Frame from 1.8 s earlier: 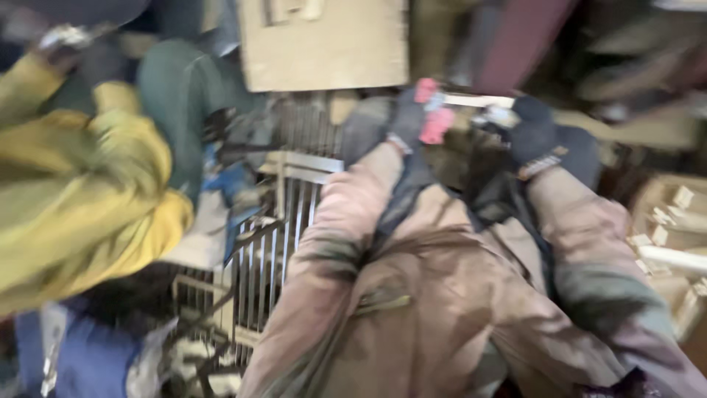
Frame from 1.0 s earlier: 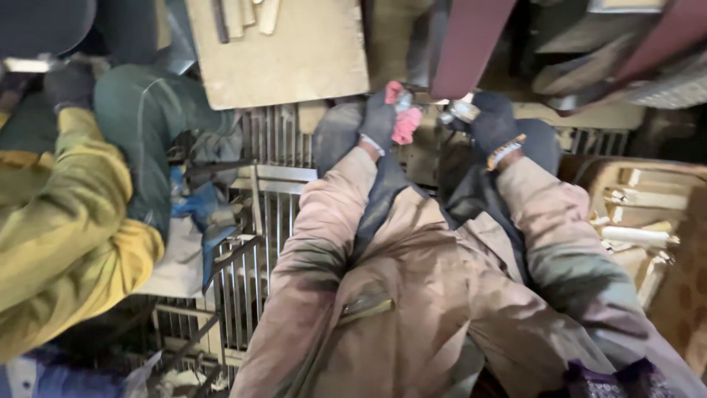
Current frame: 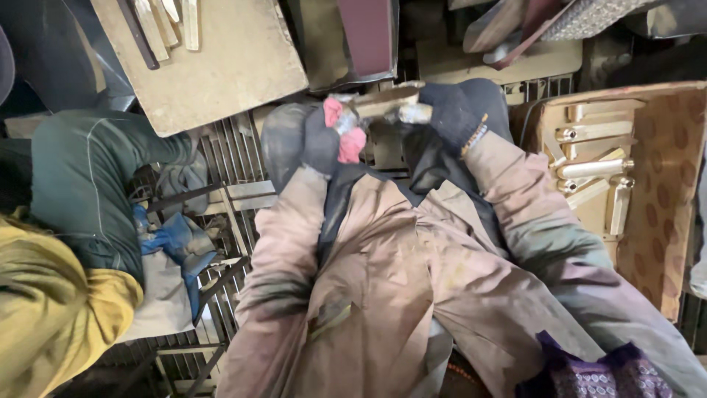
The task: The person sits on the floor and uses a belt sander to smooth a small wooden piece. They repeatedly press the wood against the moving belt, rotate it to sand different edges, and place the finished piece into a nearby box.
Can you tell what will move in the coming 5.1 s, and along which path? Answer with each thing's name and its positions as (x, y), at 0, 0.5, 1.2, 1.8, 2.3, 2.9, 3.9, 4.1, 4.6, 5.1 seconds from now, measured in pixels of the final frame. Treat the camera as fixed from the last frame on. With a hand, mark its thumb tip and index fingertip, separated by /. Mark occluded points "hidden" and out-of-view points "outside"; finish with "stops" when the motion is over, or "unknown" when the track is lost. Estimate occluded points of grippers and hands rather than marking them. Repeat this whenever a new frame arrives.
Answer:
flat brass-colored handle piece: (384, 104) (397, 118) (397, 78) (396, 76) (388, 76) (384, 79) (378, 81) (377, 82) (398, 135) (410, 156)
pink rag: (347, 135) (350, 152) (360, 105) (358, 105) (356, 104) (351, 107) (343, 109) (344, 110) (357, 185) (360, 200)
left hand: (344, 121)/(338, 121) (349, 137)/(352, 139) (364, 96)/(358, 80) (362, 90)/(357, 75) (361, 89)/(354, 76) (352, 94)/(347, 81) (341, 102)/(336, 91) (346, 96)/(339, 88) (370, 178)/(357, 166) (358, 188)/(362, 187)
right hand: (402, 112)/(402, 107) (423, 132)/(428, 117) (419, 73)/(414, 72) (416, 73)/(411, 75) (412, 70)/(407, 73) (406, 74)/(399, 69) (397, 84)/(394, 81) (396, 83)/(395, 84) (425, 134)/(413, 116) (442, 163)/(427, 131)

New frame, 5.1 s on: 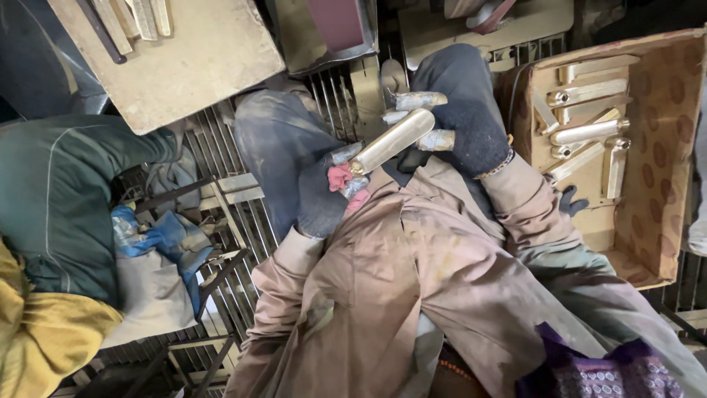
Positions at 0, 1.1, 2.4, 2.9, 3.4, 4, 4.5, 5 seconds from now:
flat brass-colored handle piece: (392, 140) (372, 56) (363, 50) (355, 52) (346, 52) (358, 70) (389, 114) (397, 121)
pink rag: (348, 189) (331, 92) (327, 87) (322, 89) (313, 87) (322, 115) (352, 170) (359, 175)
left hand: (344, 177)/(349, 175) (328, 75)/(332, 66) (327, 74)/(322, 70) (321, 77)/(315, 71) (311, 77)/(305, 69) (317, 103)/(313, 108) (359, 159)/(351, 154) (361, 172)/(357, 161)
right hand: (420, 147)/(403, 113) (397, 62)/(398, 53) (383, 49)/(377, 38) (374, 53)/(371, 49) (366, 52)/(360, 52) (369, 73)/(369, 63) (419, 102)/(396, 71) (421, 104)/(402, 73)

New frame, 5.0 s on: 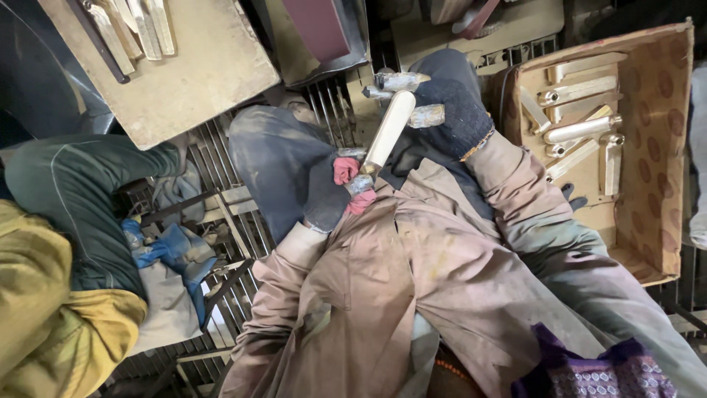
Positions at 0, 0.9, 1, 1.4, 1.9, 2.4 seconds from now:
flat brass-colored handle piece: (389, 133) (341, 101) (335, 82) (328, 70) (400, 97) (568, 141)
pink rag: (355, 187) (304, 139) (299, 121) (301, 105) (341, 144) (335, 138)
left hand: (356, 184)/(351, 173) (298, 129)/(293, 129) (294, 110)/(289, 110) (297, 88)/(295, 86) (348, 136)/(343, 134) (341, 125)/(339, 123)
right hand: (410, 117)/(390, 87) (376, 103)/(370, 95) (366, 86)/(358, 83) (349, 66)/(343, 65) (430, 95)/(432, 91) (593, 126)/(599, 109)

